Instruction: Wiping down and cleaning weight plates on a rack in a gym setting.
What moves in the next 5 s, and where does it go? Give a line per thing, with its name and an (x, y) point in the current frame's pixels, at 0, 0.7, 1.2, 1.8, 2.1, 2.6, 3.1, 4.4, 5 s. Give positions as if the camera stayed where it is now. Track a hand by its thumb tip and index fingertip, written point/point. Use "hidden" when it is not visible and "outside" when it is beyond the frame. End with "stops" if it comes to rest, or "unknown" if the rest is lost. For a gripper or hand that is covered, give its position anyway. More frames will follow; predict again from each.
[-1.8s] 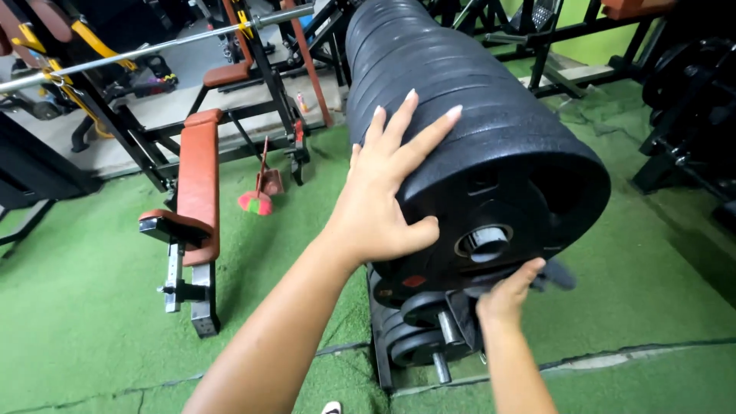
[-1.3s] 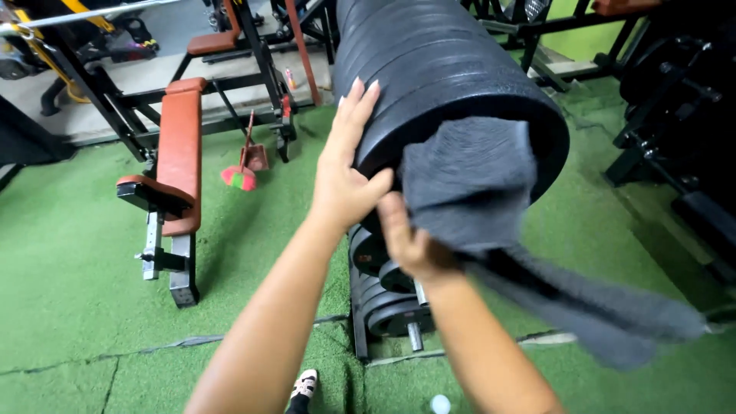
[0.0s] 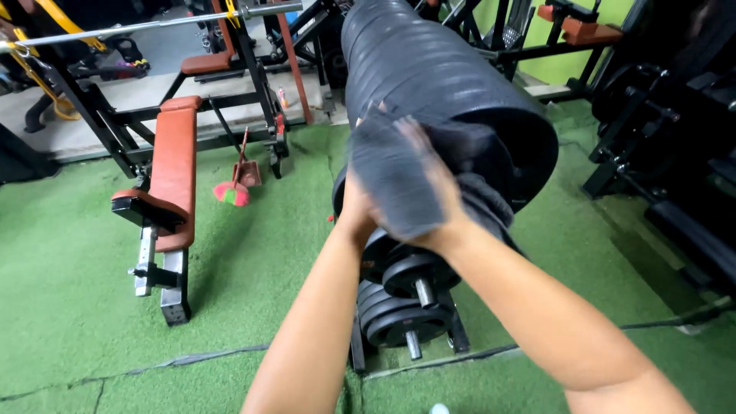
dark gray cleaning cloth: (414, 178) (521, 151) (385, 168) (504, 229) (527, 180) (498, 175) (472, 216) (415, 250) (426, 242)
left hand: (395, 161)/(384, 117) (389, 187)/(366, 120) (388, 188)/(366, 125) (384, 186)/(370, 122) (385, 188)/(372, 126) (387, 190)/(373, 129) (397, 183)/(363, 128) (378, 178)/(354, 140) (376, 177)/(347, 154)
right hand: (392, 180)/(393, 151) (470, 141)/(501, 106) (384, 181)/(372, 164) (507, 209)/(506, 216) (502, 172)/(518, 158) (474, 165)/(494, 151) (443, 211)/(455, 195) (420, 257)/(410, 239) (405, 251)/(411, 229)

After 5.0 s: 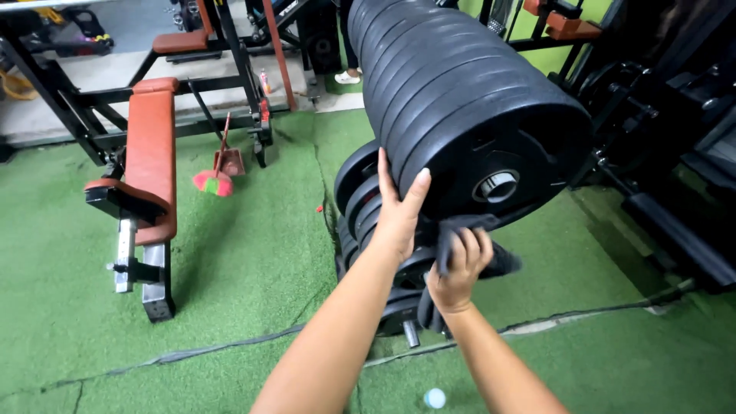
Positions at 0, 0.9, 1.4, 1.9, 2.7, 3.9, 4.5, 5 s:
dark gray cleaning cloth: (466, 241) (531, 243) (548, 196) (557, 263) (501, 243) (547, 142) (507, 244) (459, 162)
left hand: (427, 175)/(384, 147) (446, 204)/(402, 212) (525, 233)/(499, 201) (548, 241)/(553, 222) (455, 182)/(404, 138) (442, 188)/(399, 148) (447, 186)/(393, 147) (440, 183)/(390, 151)
right hand: (441, 249)/(451, 228) (582, 225)/(545, 214) (580, 207)/(538, 178) (585, 238)/(540, 213) (460, 268)/(463, 247) (514, 131)/(558, 78) (552, 206)/(559, 196) (424, 177)/(395, 144)

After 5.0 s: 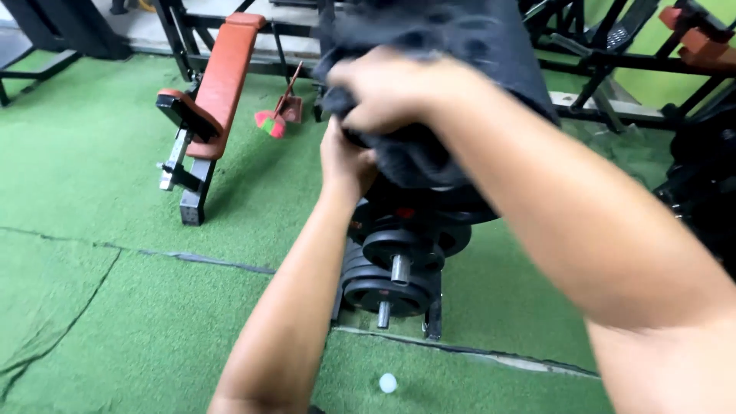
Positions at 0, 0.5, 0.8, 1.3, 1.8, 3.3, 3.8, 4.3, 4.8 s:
dark gray cleaning cloth: (408, 115) (592, 168) (497, 262) (435, 308) (378, 312) (355, 338) (308, 295) (237, 268) (275, 288)
plastic bottle with blue label: (389, 383) (389, 383) (389, 383) (389, 383) hidden (395, 373) (330, 312) (239, 298) (257, 226)
left hand: (391, 135)/(362, 94) (394, 129)/(319, 85) (389, 193)/(343, 149) (398, 263)/(375, 229) (372, 298)/(370, 262) (363, 342)/(338, 320) (312, 315)/(297, 272) (290, 313)/(249, 266) (282, 252)/(266, 187)
right hand: (362, 117)/(349, 80) (433, 116)/(421, 108) (523, 221)/(496, 204) (452, 277)/(450, 273) (388, 269)/(386, 264) (400, 371)/(401, 363) (340, 314)/(335, 300) (226, 293)/(232, 267) (297, 223)/(281, 225)

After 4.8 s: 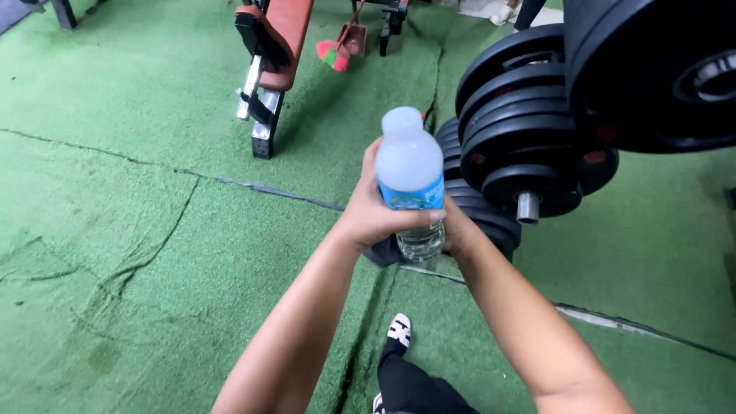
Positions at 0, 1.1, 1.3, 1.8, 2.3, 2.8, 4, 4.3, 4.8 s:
dark gray cleaning cloth: (384, 251) (370, 98) (362, 94) (346, 112) (389, 94) (417, 114) (393, 152) (382, 155) (377, 155)
plastic bottle with blue label: (411, 184) (326, 80) (306, 84) (289, 97) (319, 91) (349, 85) (337, 79) (323, 88) (323, 66)
left hand: (434, 216)/(396, 137) (335, 121)/(324, 86) (320, 120)/(311, 86) (299, 108)/(302, 97) (329, 97)/(329, 92) (360, 98)/(361, 88) (352, 99)/(359, 81) (343, 104)/(347, 91) (348, 91)/(353, 76)
right hand: (413, 180)/(388, 182) (379, 78)/(383, 56) (374, 84)/(372, 65) (365, 81)/(354, 76) (403, 74)/(383, 73) (439, 93)/(419, 91) (421, 128)/(397, 122) (408, 131)/(386, 127) (401, 132)/(382, 130)

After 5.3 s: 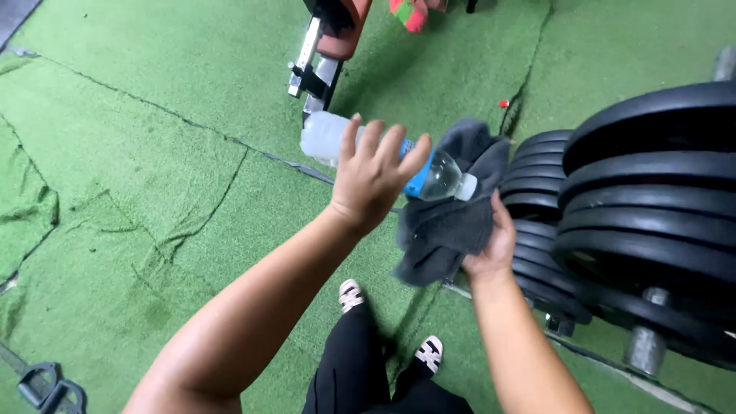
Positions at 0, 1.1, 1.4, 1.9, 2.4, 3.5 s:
dark gray cleaning cloth: (454, 213) (504, 58) (495, 113) outside outside outside
plastic bottle with blue label: (388, 159) (428, 50) (452, 62) (548, 61) (562, 36) (572, 33)
left hand: (404, 158)/(423, 135) (421, 89)/(440, 17) (448, 62)/(480, 30) (535, 65)/(579, 32) (552, 37)/(597, 9) (561, 48)/(610, 8)
right hand: (498, 188)/(464, 172) (530, 55)/(510, 37) (548, 92)/(527, 83) (693, 86)/outside (729, 124)/(729, 129) outside

